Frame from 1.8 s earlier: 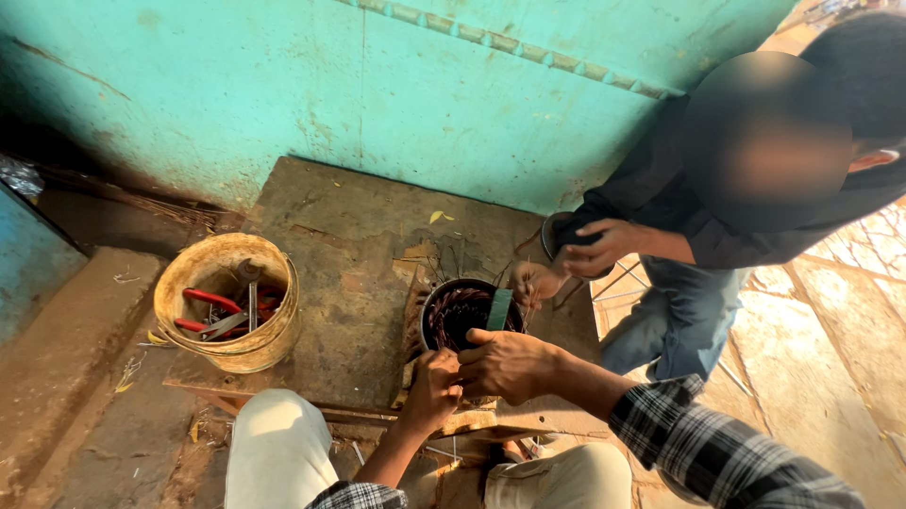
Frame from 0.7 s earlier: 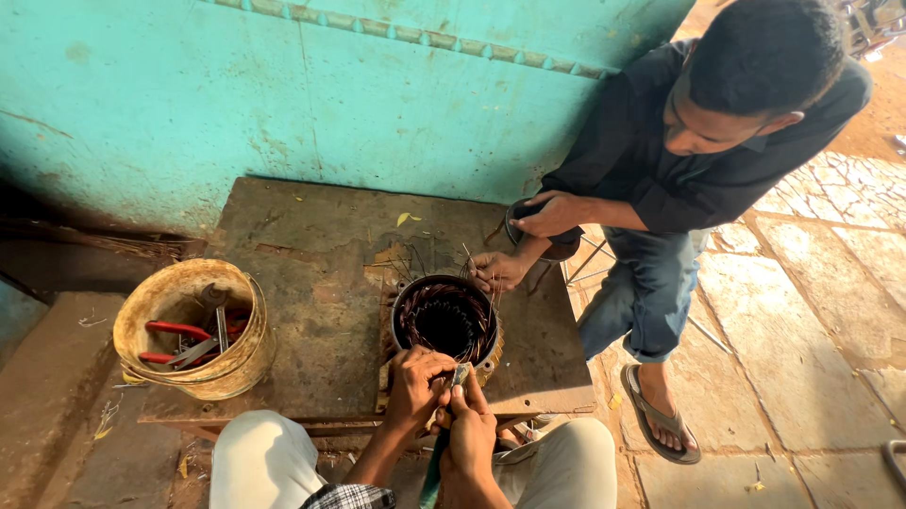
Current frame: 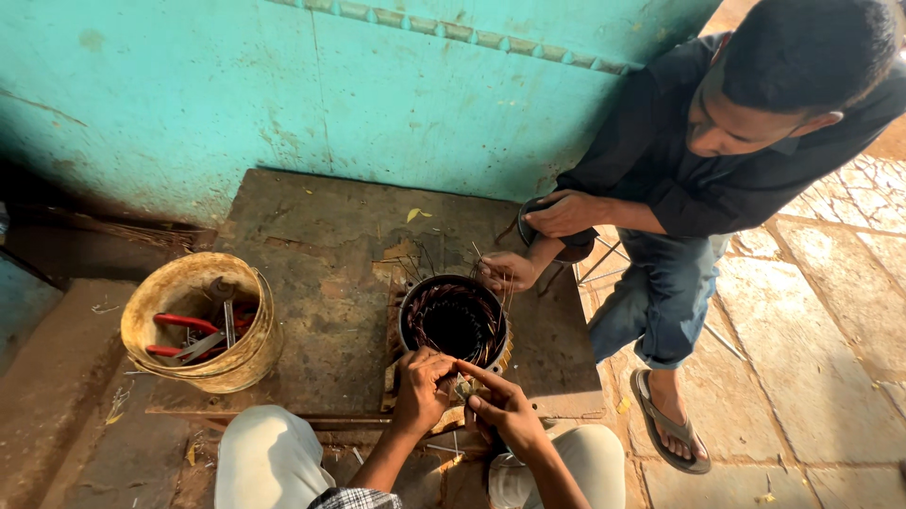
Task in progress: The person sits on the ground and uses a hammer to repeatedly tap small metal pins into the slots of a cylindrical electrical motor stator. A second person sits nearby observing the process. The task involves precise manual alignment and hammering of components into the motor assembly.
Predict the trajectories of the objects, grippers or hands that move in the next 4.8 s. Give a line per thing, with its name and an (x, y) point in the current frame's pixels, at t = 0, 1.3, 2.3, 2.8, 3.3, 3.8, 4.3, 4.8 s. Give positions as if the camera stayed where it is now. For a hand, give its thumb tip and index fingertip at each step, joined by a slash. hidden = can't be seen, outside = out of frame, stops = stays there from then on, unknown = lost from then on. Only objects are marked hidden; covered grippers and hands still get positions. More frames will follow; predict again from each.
green-handled scraping knife: (478, 399) (522, 346) (518, 378) (547, 381) (484, 391) (538, 385) (505, 333) (536, 378)
right hand: (470, 398)/(463, 361) (487, 387)/(469, 369) (473, 394)/(465, 365) (513, 383)/(533, 344) (472, 380)/(490, 360) (501, 420)/(489, 380) (475, 399)/(449, 387) (522, 352)/(507, 327)

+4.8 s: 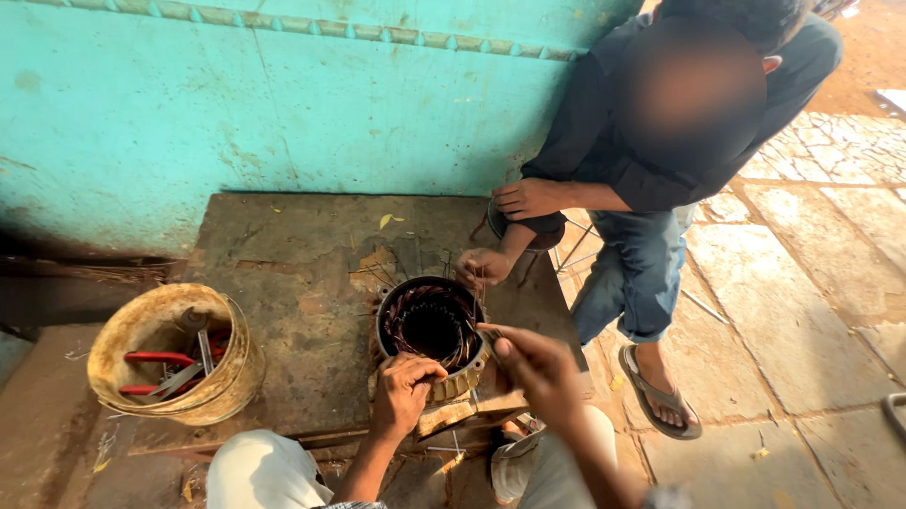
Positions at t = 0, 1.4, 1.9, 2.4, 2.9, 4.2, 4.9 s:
green-handled scraping knife: (512, 368) (467, 375) (517, 347) (482, 324) (494, 326) (594, 411) (509, 427)
left hand: (428, 381)/(439, 372) (440, 379)/(442, 374) (432, 380)/(439, 374) (427, 377)/(440, 369) (436, 376)/(442, 373) (455, 364)/(453, 362) (434, 366)/(430, 359)
right hand: (495, 344)/(479, 321) (446, 381)/(458, 342) (468, 369)/(447, 341) (449, 387)/(441, 382) (459, 394)/(437, 380) (595, 390)/(594, 351) (498, 419)/(492, 400)

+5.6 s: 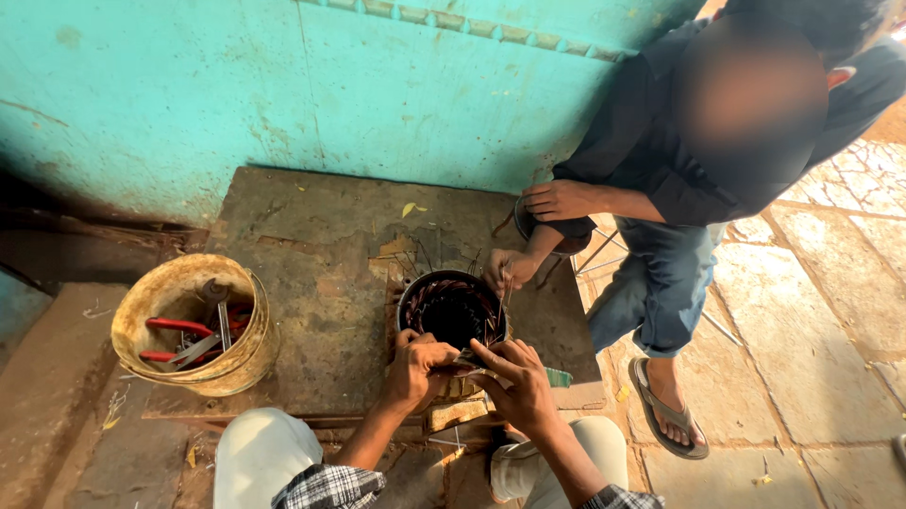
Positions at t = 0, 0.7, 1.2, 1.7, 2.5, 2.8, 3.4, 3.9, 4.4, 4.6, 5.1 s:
green-handled scraping knife: (518, 370) (555, 347) (500, 320) (474, 433) (530, 409) (473, 384) (499, 424) (448, 439) (481, 442) (553, 427) (476, 392)
right hand: (471, 378)/(474, 340) (504, 362)/(497, 330) (465, 378)/(443, 379) (469, 419)/(478, 377) (510, 401)/(503, 355) (467, 394)/(446, 369) (494, 414)/(500, 365) (446, 397)/(478, 363) (494, 405)/(504, 365) (564, 395)/(581, 365) (460, 372)/(473, 351)

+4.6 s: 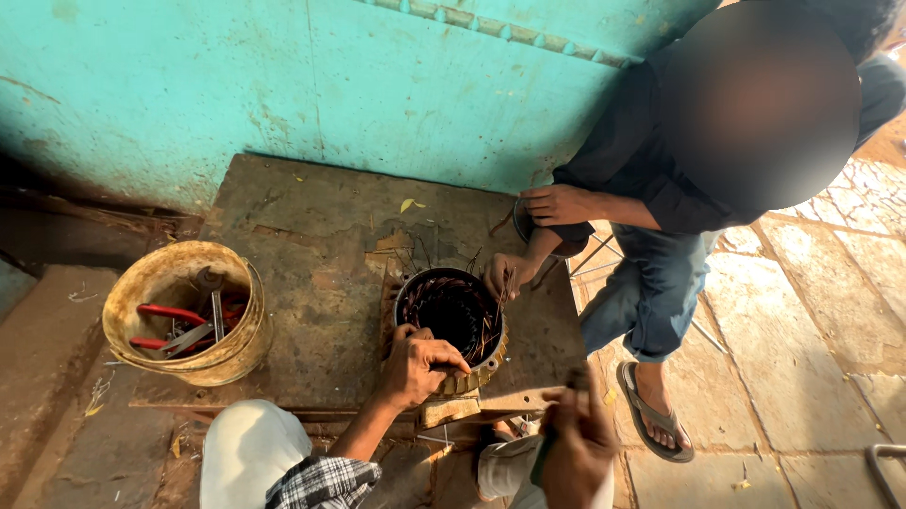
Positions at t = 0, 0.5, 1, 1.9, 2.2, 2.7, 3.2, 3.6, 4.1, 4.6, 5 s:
green-handled scraping knife: (555, 431) (479, 394) (516, 349) (459, 311) (442, 324) (513, 339) (543, 386) (509, 388) (521, 384) (540, 407) (509, 348)
left hand: (455, 372)/(464, 372) (456, 375)/(462, 370) (444, 370)/(457, 368) (445, 378)/(439, 374) (432, 370)/(430, 371) (450, 374)/(460, 370) (456, 376)/(461, 374) (453, 379)/(462, 372) (455, 377)/(459, 371) (455, 381)/(458, 376) (444, 376)/(458, 374)
right hand: (566, 400)/(584, 371) (463, 374)/(477, 353) (476, 383)/(455, 361) (460, 386)/(458, 382) (467, 395)/(470, 388) (469, 399)/(452, 376) (492, 406)/(491, 385) (453, 389)/(454, 370) (472, 393)/(479, 353) (491, 423)/(495, 402) (469, 404)/(445, 386)

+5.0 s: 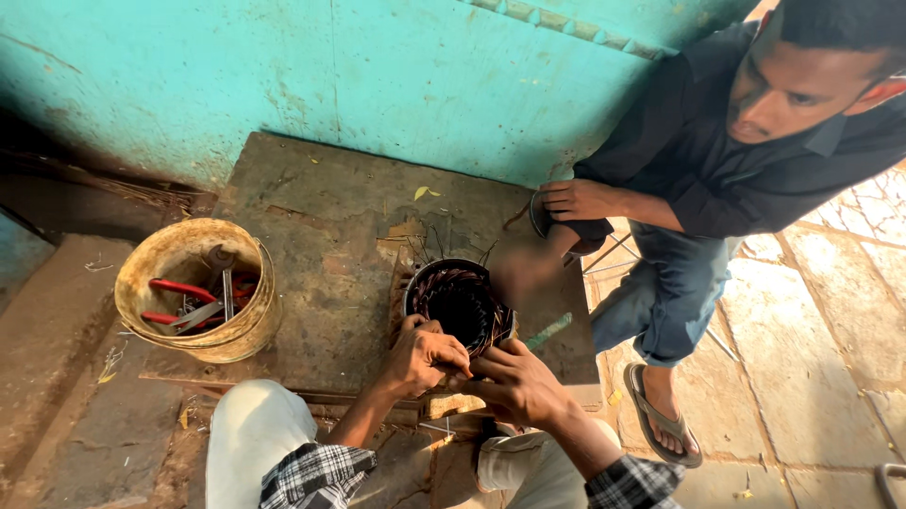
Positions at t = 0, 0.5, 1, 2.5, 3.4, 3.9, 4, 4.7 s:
green-handled scraping knife: (521, 349) (537, 416) (544, 372) (490, 373) (515, 359) (540, 382) (518, 393) (583, 329)
left hand: (452, 372)/(466, 371) (470, 350)/(469, 346) (458, 352)/(471, 352) (458, 361)/(466, 358) (455, 360)/(459, 361) (457, 355)/(466, 353) stops
right hand: (477, 404)/(453, 384) (521, 385)/(530, 361) (500, 395)/(483, 351) (478, 360)/(500, 336) (477, 389)/(457, 357) (494, 390)/(484, 343) (473, 399)/(469, 348) (543, 342)/(539, 311)

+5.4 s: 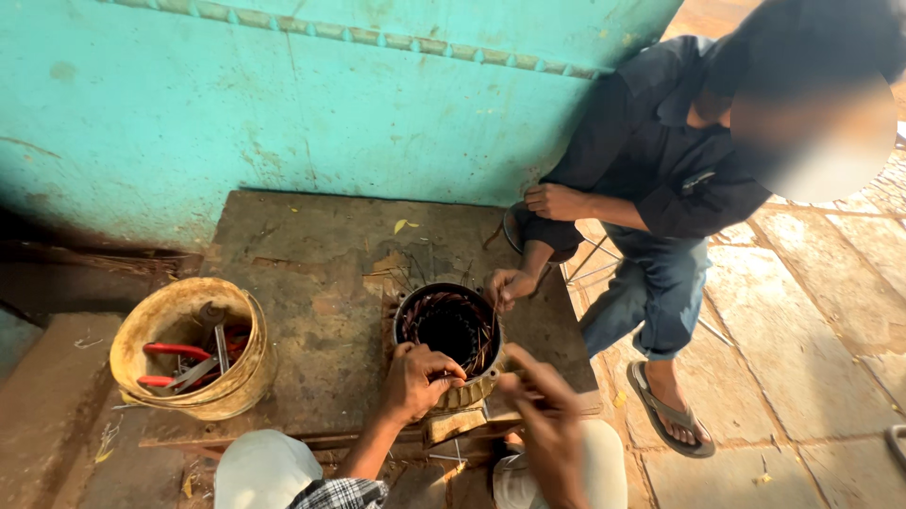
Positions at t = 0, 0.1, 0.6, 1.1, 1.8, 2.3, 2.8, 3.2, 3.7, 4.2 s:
green-handled scraping knife: (527, 396) (556, 371) (524, 378) (496, 374) (486, 410) (491, 404) (522, 358) (522, 373) (463, 332) (549, 375)
left hand: (460, 379)/(459, 376) (458, 383)/(460, 381) (461, 385)/(461, 383) (455, 375)/(457, 374) (453, 381)/(454, 380) (451, 379)/(454, 373) (445, 382)/(454, 372) (446, 383)/(454, 376) (443, 391)/(449, 385) (461, 371)/(458, 370)
right hand: (504, 382)/(506, 352) (538, 371)/(543, 335) (485, 384)/(476, 353) (481, 384)/(478, 355) (481, 400)/(491, 378) (456, 383)/(469, 358) (473, 395)/(456, 362) (489, 430)/(485, 415) (470, 399)/(453, 395) (514, 376)/(508, 346)

